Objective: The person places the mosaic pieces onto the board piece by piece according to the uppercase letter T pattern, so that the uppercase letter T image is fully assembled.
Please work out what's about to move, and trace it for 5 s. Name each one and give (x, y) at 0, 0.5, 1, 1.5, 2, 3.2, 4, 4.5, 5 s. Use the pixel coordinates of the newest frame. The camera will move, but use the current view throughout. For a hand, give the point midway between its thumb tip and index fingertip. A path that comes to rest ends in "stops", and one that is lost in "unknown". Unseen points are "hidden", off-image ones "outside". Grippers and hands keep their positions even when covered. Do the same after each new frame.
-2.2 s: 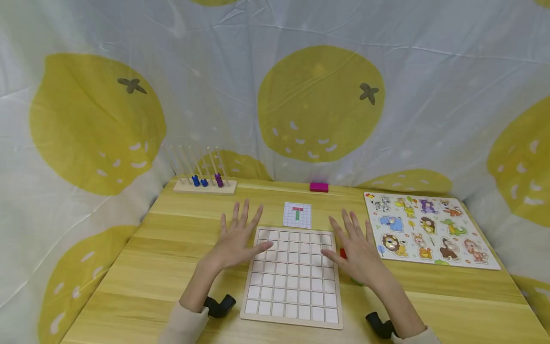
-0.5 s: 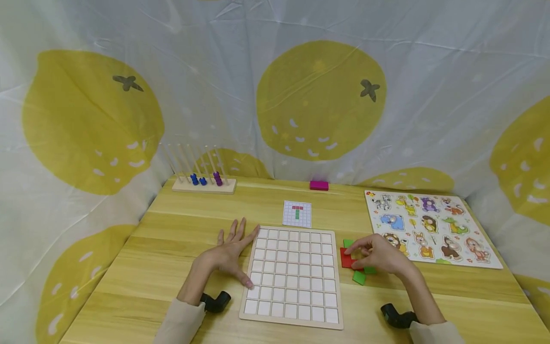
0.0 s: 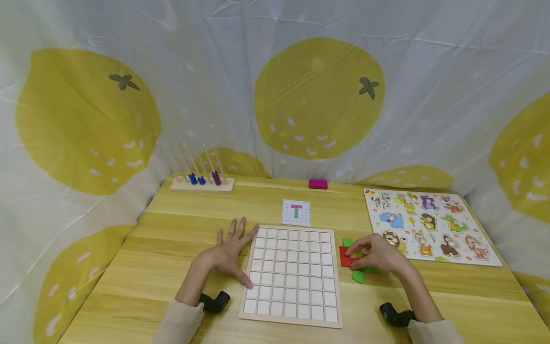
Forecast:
red square mosaic tile: (345, 261) (344, 262) (343, 261) (343, 251) (327, 246) (304, 245) stops
right hand: (343, 263) (340, 266) (340, 265) (340, 255) (324, 249) (301, 247) (300, 248) (320, 242) (349, 257)

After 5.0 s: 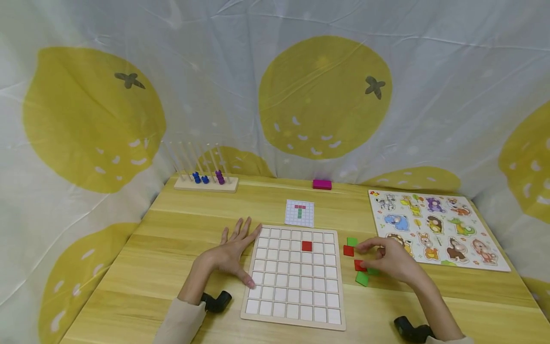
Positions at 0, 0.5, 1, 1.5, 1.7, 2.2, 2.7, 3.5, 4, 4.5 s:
red square mosaic tile: (360, 266) (360, 265) (359, 265) (359, 263) (359, 261) (350, 252) (317, 248) (298, 244) stops
right hand: (352, 259) (355, 266) (352, 268) (354, 268) (354, 267) (345, 255) (313, 250) (293, 247) stops

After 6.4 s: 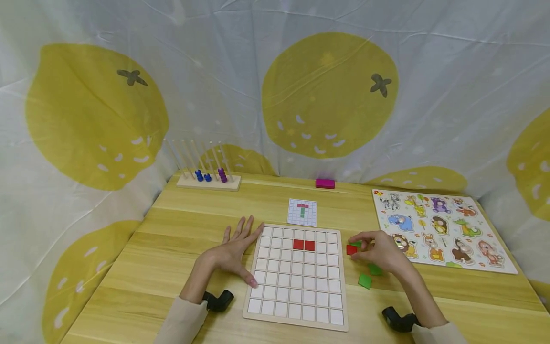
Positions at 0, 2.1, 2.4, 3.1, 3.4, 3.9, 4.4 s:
red square mosaic tile: (352, 250) (353, 254) (351, 252) (326, 244) (306, 244) (292, 243) (289, 243)
right hand: (345, 251) (348, 259) (347, 257) (320, 246) (303, 247) (286, 245) (281, 246)

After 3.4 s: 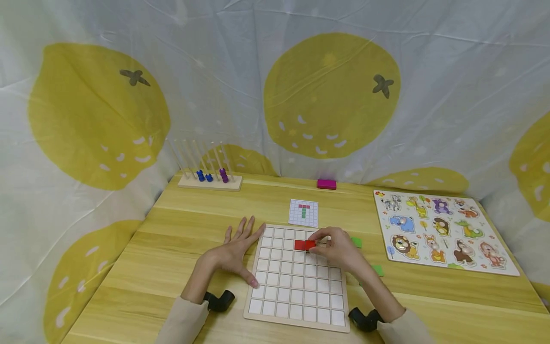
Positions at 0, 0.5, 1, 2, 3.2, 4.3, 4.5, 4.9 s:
red square mosaic tile: (308, 245) (293, 243) (290, 243) stops
right hand: (304, 247) (287, 245) (283, 246) (282, 246) (283, 244) (348, 240) stops

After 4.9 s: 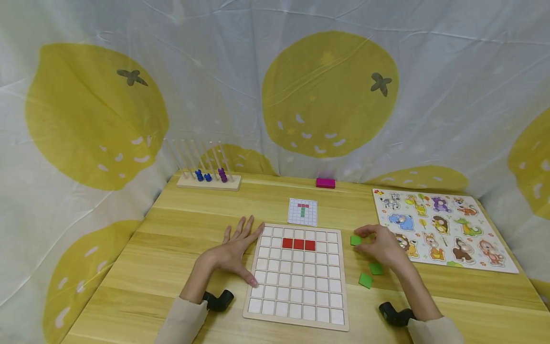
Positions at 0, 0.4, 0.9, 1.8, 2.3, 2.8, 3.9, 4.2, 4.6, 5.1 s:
green square mosaic tile: (355, 240) (355, 240) (355, 240) (354, 241) (337, 239) (304, 250) (298, 255) stops
right hand: (349, 242) (349, 243) (349, 244) (349, 245) (332, 242) (298, 254) (292, 259) stops

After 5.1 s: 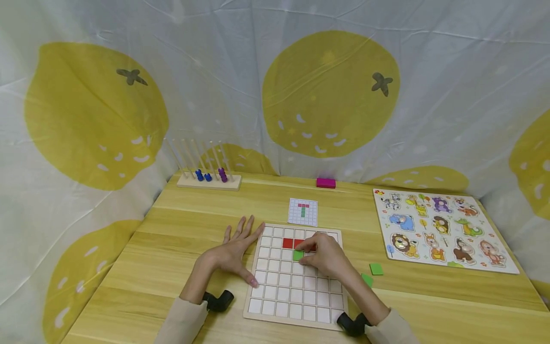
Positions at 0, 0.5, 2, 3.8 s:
green square mosaic tile: (368, 280) (368, 280) (366, 280) (314, 261)
right hand: (293, 258) (323, 252) (360, 284) (308, 265)

